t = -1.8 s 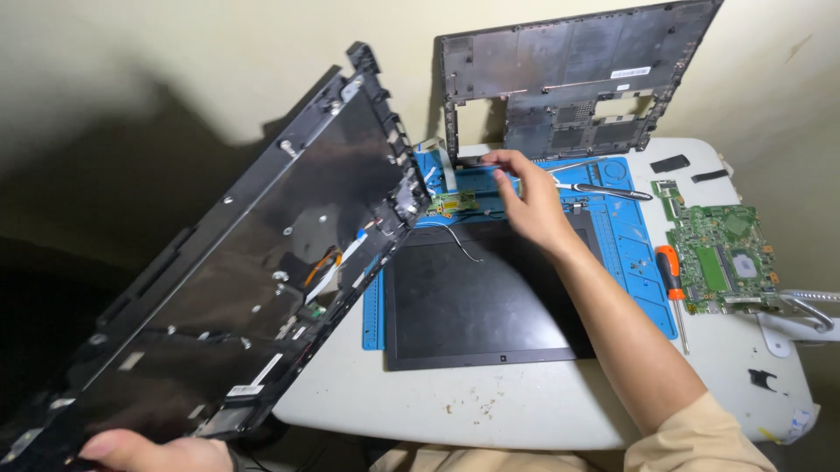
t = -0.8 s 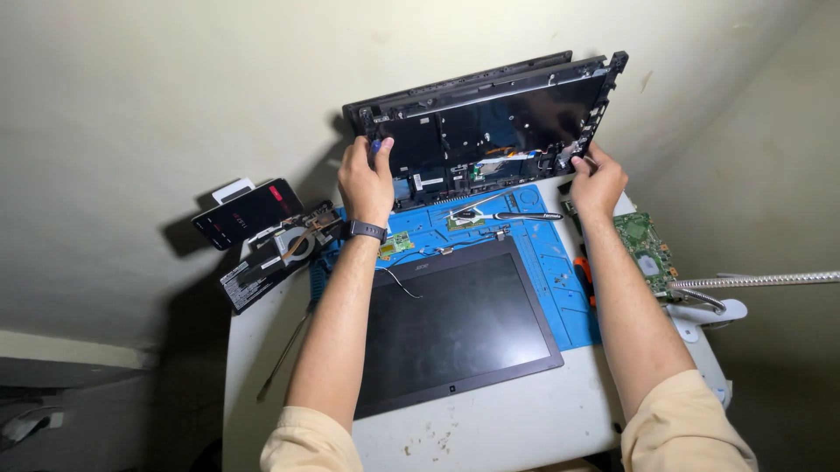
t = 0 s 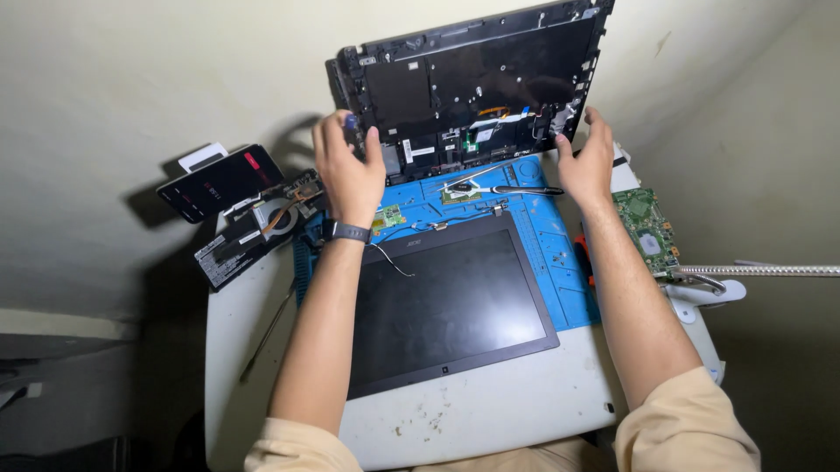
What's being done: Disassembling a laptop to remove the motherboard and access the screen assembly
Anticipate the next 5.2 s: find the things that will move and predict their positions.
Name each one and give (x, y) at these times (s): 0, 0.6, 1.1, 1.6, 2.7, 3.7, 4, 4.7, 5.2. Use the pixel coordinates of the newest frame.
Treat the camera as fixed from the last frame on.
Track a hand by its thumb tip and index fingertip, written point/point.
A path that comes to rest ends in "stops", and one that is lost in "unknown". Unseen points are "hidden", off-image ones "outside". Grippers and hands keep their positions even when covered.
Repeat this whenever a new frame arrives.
black laptop keyboard top case: (475, 94) (454, 157) stops
small blue-and-black precision screwdriver: (352, 126) (226, 360) (231, 346) (247, 314) (255, 307) stops
flat metal pry tool: (266, 336) (266, 336) (266, 336) (266, 336) (278, 327) (356, 266) (427, 286) (438, 292) (439, 294)
left hand: (370, 128)/(347, 115) (167, 374)/(203, 355) (218, 374)/(232, 354) (238, 335)/(234, 325) (263, 371)/(267, 357) (381, 285)/(381, 277) (440, 316)/(454, 292) (451, 312)/(452, 296) (444, 295)/(439, 292)
right hand: (559, 137)/(590, 109) (474, 353)/(467, 333) (481, 347)/(474, 339) (478, 349)/(472, 343) (466, 381)/(472, 355) (458, 377)/(475, 355) (456, 377)/(482, 354) (469, 350)/(480, 354) (497, 364)/(506, 347)

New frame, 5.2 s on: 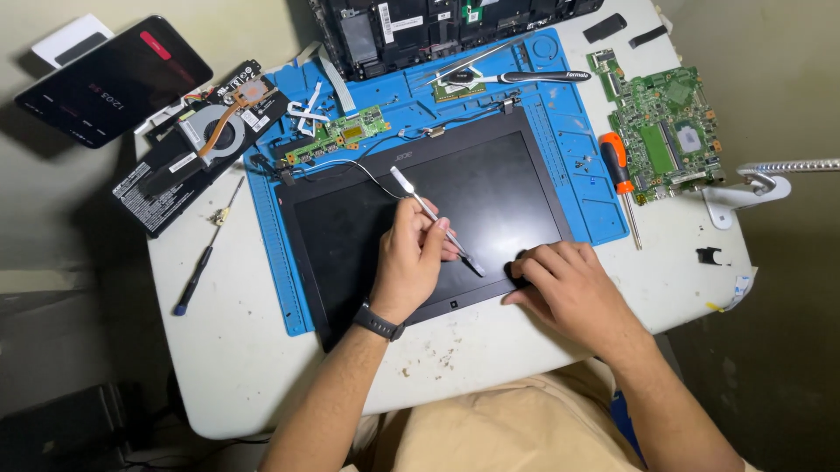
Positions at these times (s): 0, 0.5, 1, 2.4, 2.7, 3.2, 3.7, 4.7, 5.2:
flat metal pry tool: (437, 220) (455, 221) (475, 224) (484, 225) (486, 226) (484, 209) (515, 213) (480, 197) (509, 213)
left hand: (442, 220)/(435, 216) (461, 224)/(456, 212) (480, 232)/(477, 216) (490, 235)/(488, 218) (490, 236)/(487, 220) (491, 211)/(484, 203) (522, 221)/(519, 208) (483, 195)/(479, 189) (516, 218)/(510, 210)
right hand: (508, 295)/(518, 275) (505, 294)/(520, 276) (497, 295)/(502, 280) (497, 292)/(506, 281) (498, 293)/(506, 280) (530, 286)/(536, 270) (530, 285)/(538, 269) (527, 287)/(538, 269) (530, 284)/(560, 258)

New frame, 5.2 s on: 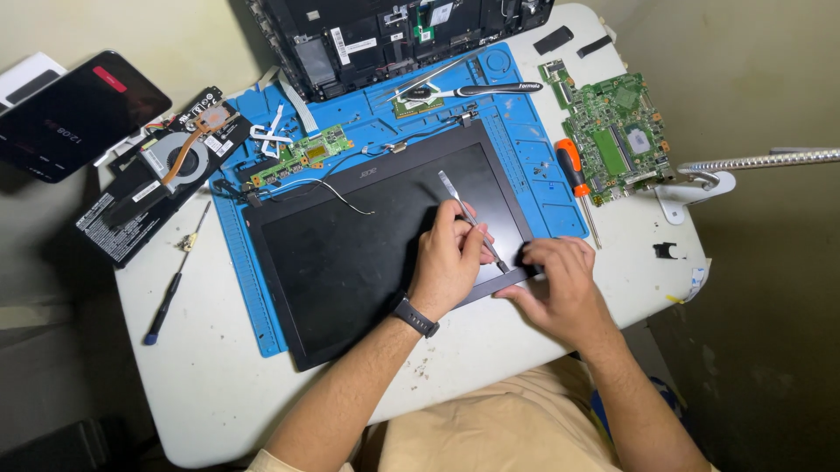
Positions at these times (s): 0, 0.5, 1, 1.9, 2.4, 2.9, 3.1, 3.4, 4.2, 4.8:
flat metal pry tool: (474, 222) (488, 225) (469, 227) (471, 230) (506, 216) (491, 220) (486, 232) (501, 229) (503, 240) (504, 249)
left hand: (479, 226)/(474, 219) (496, 232)/(490, 224) (471, 226)/(432, 200) (460, 242)/(477, 229) (487, 224)/(489, 221) (467, 229)/(476, 226) (462, 244)/(478, 236) (476, 240)/(487, 236) (502, 227)/(500, 233) (482, 258)/(500, 253)
right hand: (497, 290)/(523, 263) (497, 288)/(532, 245) (535, 253)/(525, 274) (533, 227)/(527, 215) (520, 234)/(529, 221) (517, 232)/(535, 223) (517, 232)/(535, 224) (518, 231)/(536, 227) (517, 234)/(535, 230) (547, 218)/(542, 216)

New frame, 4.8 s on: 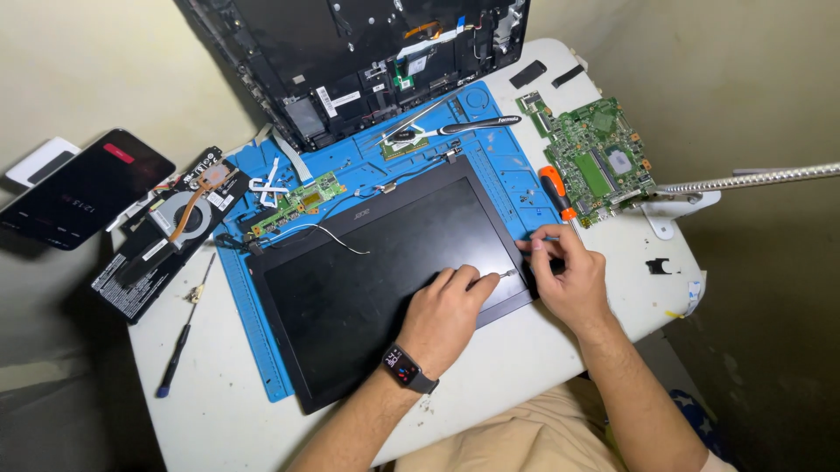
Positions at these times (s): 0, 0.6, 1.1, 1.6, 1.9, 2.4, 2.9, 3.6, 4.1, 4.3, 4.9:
flat metal pry tool: (496, 277) (480, 260) (467, 246) (472, 230) (469, 228) (463, 225) (461, 228) (458, 214) (455, 205) (460, 207) hidden
left hand: (476, 287)/(493, 281) (505, 279)/(506, 284) (444, 270)/(458, 254) (454, 244)/(460, 243) (466, 228)/(470, 236) (435, 235)/(452, 229) (435, 241)/(452, 232) (468, 215)/(471, 219) (431, 227)/(447, 210) (433, 230)/(452, 211) (456, 207)/(457, 210)
right hand: (536, 243)/(531, 242) (528, 249)/(527, 251) (519, 252)/(524, 250) (504, 260)/(522, 246) (507, 260)/(524, 252) (492, 253)/(511, 227) (484, 224)/(494, 208) (487, 224)/(493, 208) (488, 223)/(487, 193) (490, 224)/(499, 203) (490, 224)/(502, 209)

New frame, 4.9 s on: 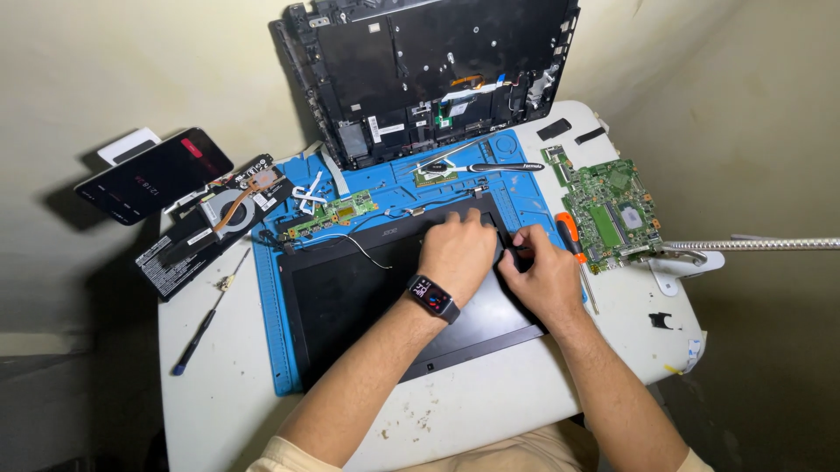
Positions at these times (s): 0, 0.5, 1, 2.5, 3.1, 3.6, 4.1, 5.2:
flat metal pry tool: hidden hidden (482, 240) hidden hidden hidden hidden (429, 235)
left hand: (479, 236)/(479, 239) (494, 232)/(492, 231) (460, 254)/(477, 243) (478, 234)/(478, 217) (469, 239)/(470, 221) (474, 238)/(472, 235) (489, 245)/(484, 232) (428, 260)/(434, 240)
right hand: (507, 257)/(520, 244) (506, 255)/(521, 243) (510, 257)/(530, 243) (507, 254)/(507, 237) (508, 254)/(505, 237) (510, 253)/(506, 237) (508, 253)/(506, 235) (489, 253)/(499, 225)

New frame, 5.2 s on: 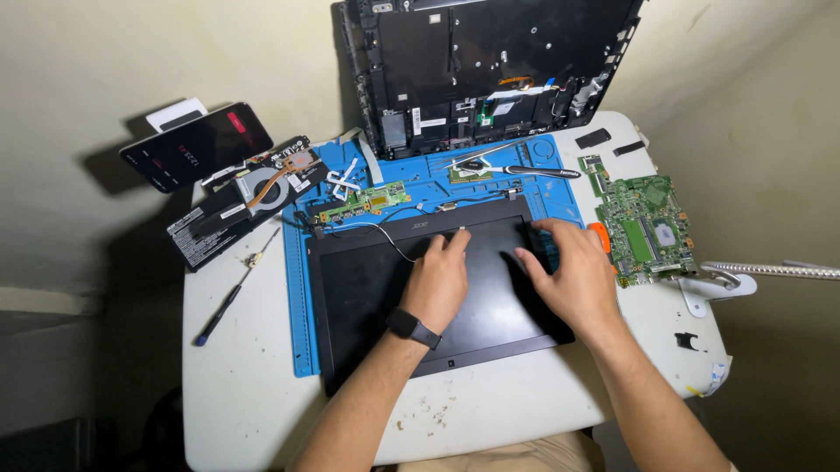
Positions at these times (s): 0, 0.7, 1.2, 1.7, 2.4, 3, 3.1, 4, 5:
flat metal pry tool: (462, 231) (456, 239) (455, 239) (495, 229) hidden hidden hidden (474, 261) (490, 256)
left hand: (459, 255)/(467, 236) (456, 254)/(460, 244) (455, 254)/(460, 243) (483, 251)/(491, 242) (499, 220)/(504, 224) (501, 225)/(505, 224) (497, 240)/(502, 235) (465, 279)/(487, 267) (489, 253)/(501, 252)
right hand: (522, 254)/(535, 227) (512, 197)/(513, 186) (518, 193)/(515, 183) (520, 225)/(538, 183) (523, 221)/(551, 198) (525, 221)/(541, 199) (524, 221)/(536, 198) (510, 203)/(510, 187) (483, 227)/(475, 200)

